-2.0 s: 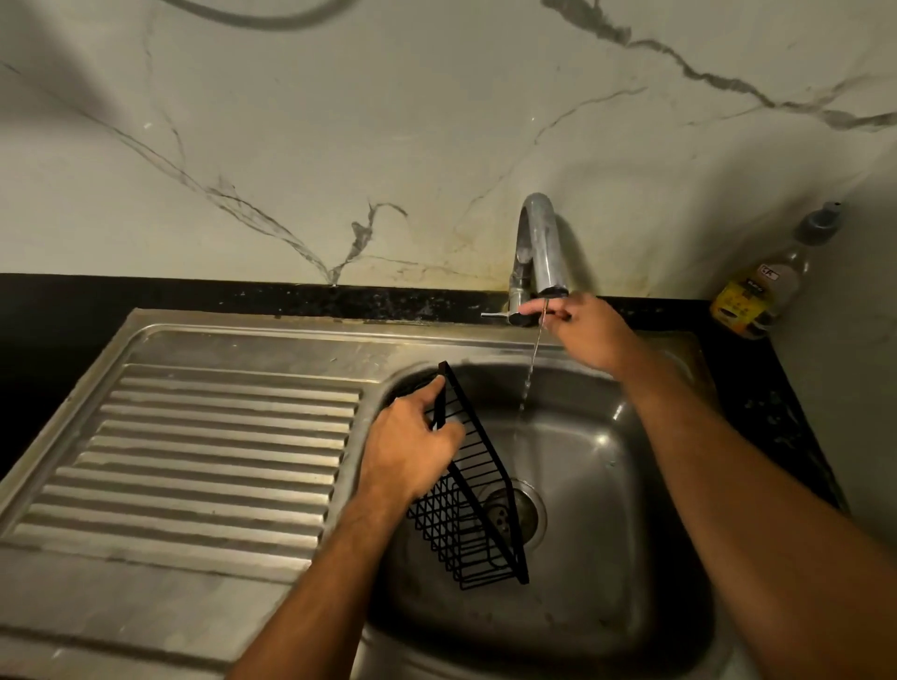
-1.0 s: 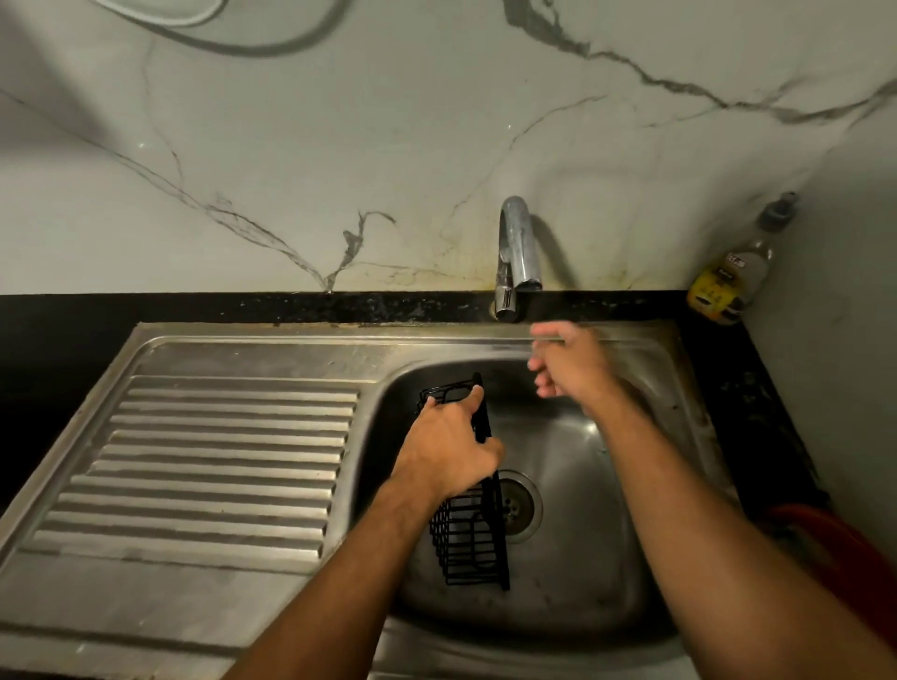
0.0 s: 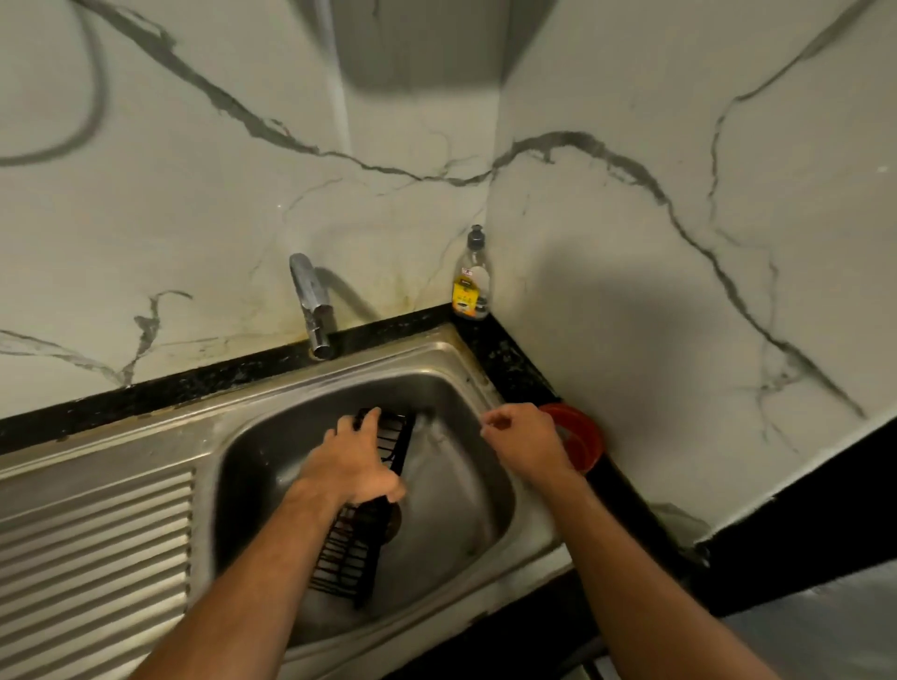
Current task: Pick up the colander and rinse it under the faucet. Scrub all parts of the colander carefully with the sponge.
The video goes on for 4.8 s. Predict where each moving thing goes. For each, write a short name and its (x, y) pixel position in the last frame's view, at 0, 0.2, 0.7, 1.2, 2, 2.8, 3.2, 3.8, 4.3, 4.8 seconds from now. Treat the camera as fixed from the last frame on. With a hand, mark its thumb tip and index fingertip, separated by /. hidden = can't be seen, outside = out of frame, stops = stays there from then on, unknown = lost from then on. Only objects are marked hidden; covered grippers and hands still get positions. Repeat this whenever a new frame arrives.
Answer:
black wire basket colander: (364, 512) (390, 495) (406, 481) (407, 485) (381, 494) (349, 512) (352, 507) (346, 500) (336, 511) (337, 524)
small green sponge: hidden hidden (543, 436) (504, 441) (429, 452) (367, 497) (404, 453) (348, 547) (357, 532) (360, 443)
left hand: (401, 495)/(380, 407) (426, 483)/(410, 402) (431, 470)/(417, 389) (438, 496)/(431, 401) (378, 580)/(357, 462) (323, 491)/(338, 487) (321, 488)/(333, 481) (309, 488)/(319, 478) (301, 502)/(308, 491) (307, 509)/(312, 511)
right hand: (498, 427)/(492, 418) (551, 422)/(552, 411) (551, 414)/(551, 409) (539, 409)/(535, 413) (418, 455)/(412, 445) (386, 513)/(359, 496) (407, 468)/(387, 457) (357, 553)/(334, 549) (362, 538)/(341, 540) (348, 442)/(340, 442)

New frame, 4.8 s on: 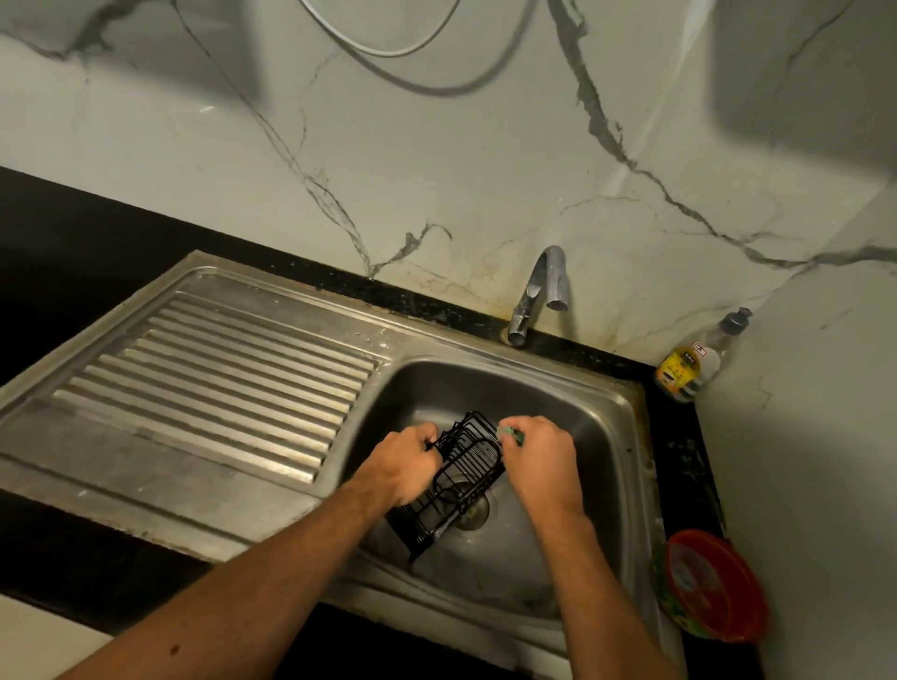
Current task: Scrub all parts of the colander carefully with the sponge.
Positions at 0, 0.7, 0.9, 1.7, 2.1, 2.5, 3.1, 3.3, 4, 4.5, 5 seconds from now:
black wire basket colander: (451, 484) (454, 475) (450, 490) (457, 483) (468, 481) (463, 495) stops
small green sponge: (510, 435) (445, 477) (494, 449) (484, 512) (477, 522) (499, 469) (482, 492) (506, 463) (488, 466) (509, 485) (516, 461)
left hand: (438, 454)/(439, 459) (431, 444)/(436, 462) (433, 447)/(436, 464) (432, 449)/(433, 467) (448, 453)/(445, 471) (449, 452)/(448, 471) (453, 448)/(454, 469) (453, 446)/(453, 467) (453, 451)/(450, 472) (452, 455)/(447, 471) (457, 460)/(451, 471)
right hand: (503, 426)/(495, 422) (463, 489)/(439, 467) (498, 449)/(489, 431) (468, 516)/(454, 513) (464, 523)/(454, 517) (501, 474)/(485, 448) (498, 509)/(475, 473) (511, 480)/(499, 447) (498, 468)/(487, 464) (523, 498)/(494, 482) (522, 464)/(511, 454)

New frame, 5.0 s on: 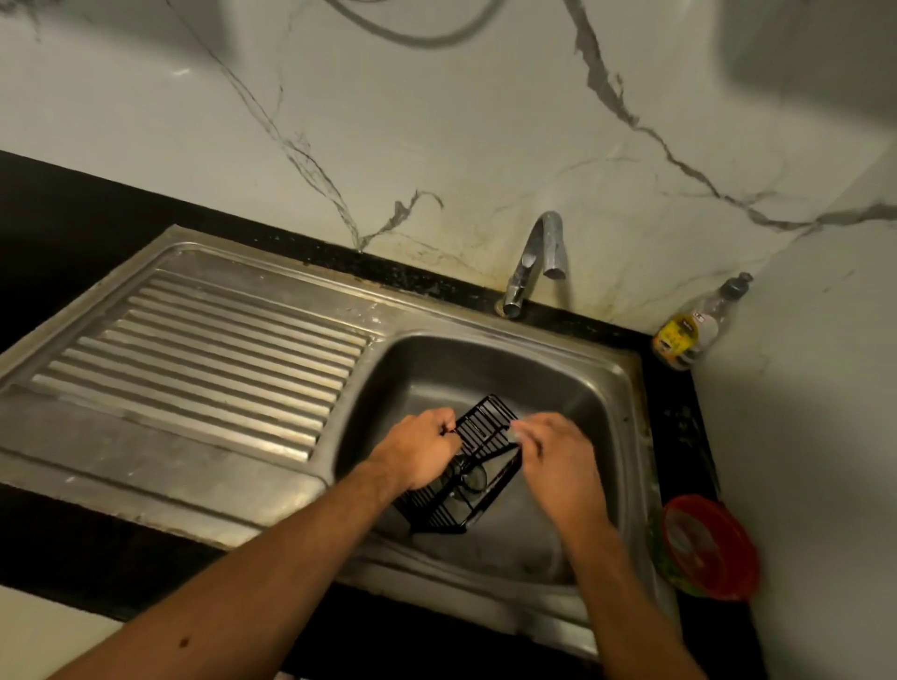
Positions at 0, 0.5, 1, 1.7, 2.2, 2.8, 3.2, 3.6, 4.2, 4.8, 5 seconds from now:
black wire basket colander: (465, 467) (468, 473) (470, 477) (450, 471) (453, 464) (451, 461) (449, 460) (442, 455) (437, 453) (453, 456) (455, 451)
small green sponge: (513, 433) (531, 442) (534, 459) (472, 451) (494, 441) (509, 435) (475, 493) (481, 470) (472, 470) (487, 430) (485, 447)
left hand: (453, 435)/(448, 445) (451, 442)/(448, 451) (458, 444)/(454, 453) (441, 437)/(438, 445) (443, 436)/(436, 446) (435, 434)/(432, 442) (431, 433)/(426, 440) (421, 428)/(419, 437) (408, 429)/(411, 436) (419, 454)/(421, 453) (410, 465)/(421, 458)
right hand: (520, 437)/(508, 427) (520, 431)/(509, 421) (524, 447)/(518, 433) (480, 457)/(462, 441) (501, 449)/(485, 439) (501, 432)/(490, 425) (478, 492)/(462, 490) (472, 474)/(457, 457) (463, 469)/(446, 460) (487, 425)/(486, 413) (482, 442)/(484, 429)

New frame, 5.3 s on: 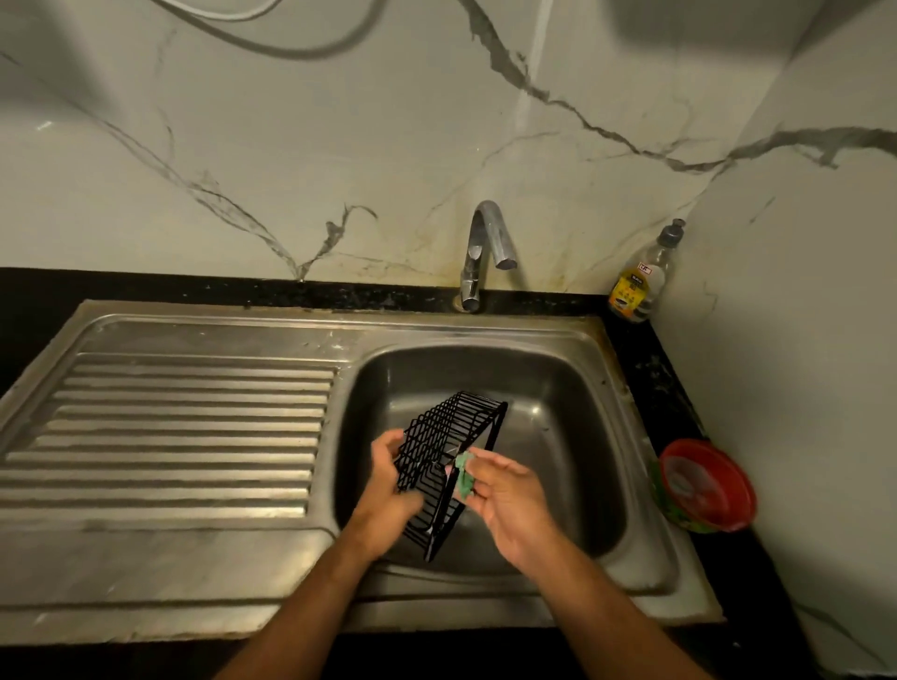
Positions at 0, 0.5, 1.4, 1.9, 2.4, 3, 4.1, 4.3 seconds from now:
black wire basket colander: (443, 463) (442, 454) (454, 455) (460, 455) (451, 453) (458, 457) stops
small green sponge: (464, 474) (471, 466) (465, 462) (467, 477) (475, 452) (499, 444) (511, 444) (527, 432)
left hand: (424, 504)/(404, 442) (445, 505)/(402, 436) (438, 520)/(406, 445) (442, 513)/(404, 442) (433, 510)/(394, 438) (433, 515)/(405, 441) stops
right hand: (465, 463)/(464, 452) (479, 456)/(472, 447) (477, 466)/(463, 456) (469, 477)/(461, 463) (476, 461)/(462, 444) (496, 454)/(486, 442) (513, 445)/(509, 437) (517, 436)/(514, 432)

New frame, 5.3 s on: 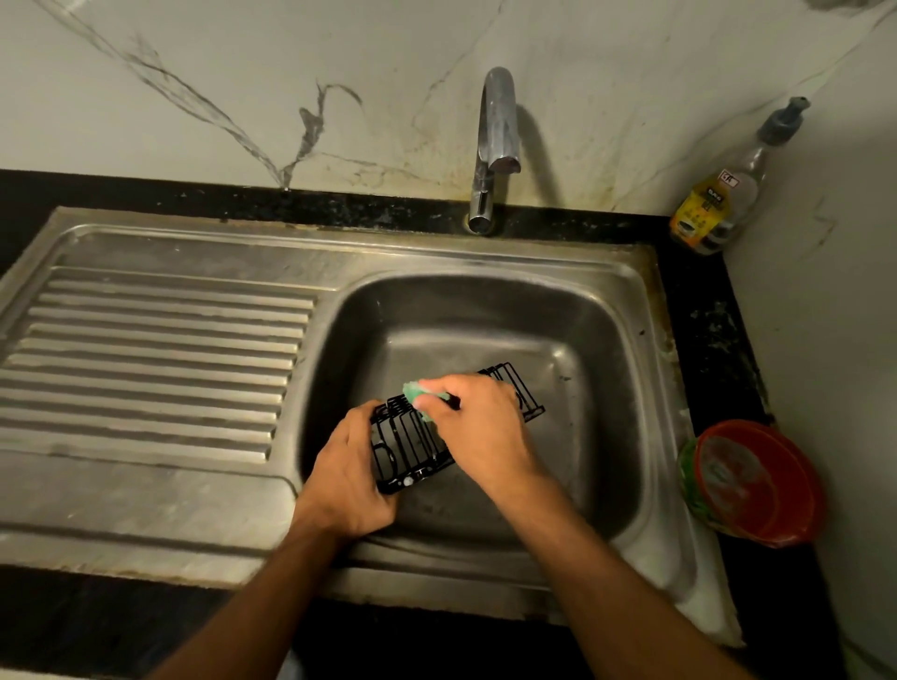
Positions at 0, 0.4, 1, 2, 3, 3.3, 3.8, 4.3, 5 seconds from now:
small green sponge: (419, 395) (436, 391) (440, 399) (444, 422) (432, 446) (417, 412) (391, 422) (390, 424) (415, 456)
left hand: (398, 482)/(378, 404) (395, 481)/(380, 404) (399, 480)/(380, 402) (404, 494)/(394, 410) (401, 489)/(387, 409) (400, 491)/(388, 410) (401, 488)/(394, 417) (405, 493)/(394, 412) (404, 487)/(385, 409)
right hand: (425, 395)/(419, 380) (429, 376)/(470, 412) (447, 381)/(440, 360) (439, 428)/(448, 441) (428, 449)/(427, 438) (413, 421)/(412, 409) (393, 420)/(398, 421) (389, 431)/(397, 428) (428, 450)/(432, 445)

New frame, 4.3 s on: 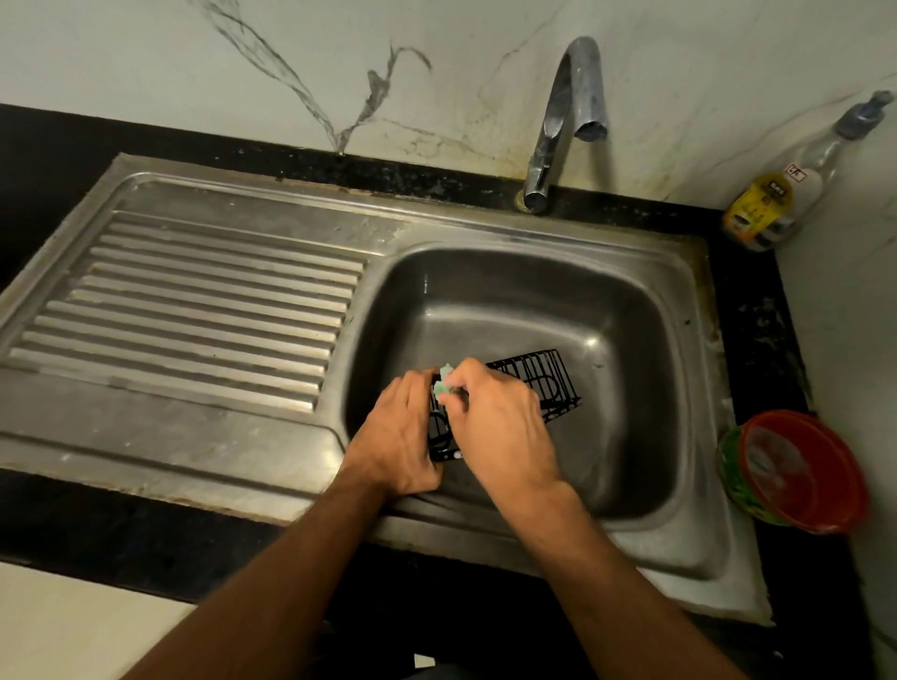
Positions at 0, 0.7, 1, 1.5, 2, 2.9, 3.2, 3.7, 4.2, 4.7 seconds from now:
black wire basket colander: (498, 400) (494, 396) (488, 410) (490, 414) (501, 407) (515, 387) (511, 389) (512, 388) (514, 392) (511, 397)
small green sponge: (444, 381) (467, 414) (502, 384) (503, 391) (511, 403) (494, 393) (471, 407) (485, 389) (493, 407) (500, 387)
left hand: (445, 454)/(439, 376) (446, 448)/(430, 373) (454, 457)/(438, 379) (446, 461)/(436, 379) (449, 457)/(441, 371) (467, 460)/(434, 349) (453, 450)/(434, 363) (446, 439)/(435, 366) (442, 442)/(436, 366) (447, 446)/(438, 365)
right hand: (443, 388)/(451, 386) (479, 410)/(485, 405) (497, 384)/(497, 374) (498, 388)/(505, 372) (510, 403)/(498, 400) (490, 389)/(488, 394) (467, 402)/(464, 403) (487, 395)/(483, 388) (492, 407)/(485, 402) (506, 395)/(498, 387)

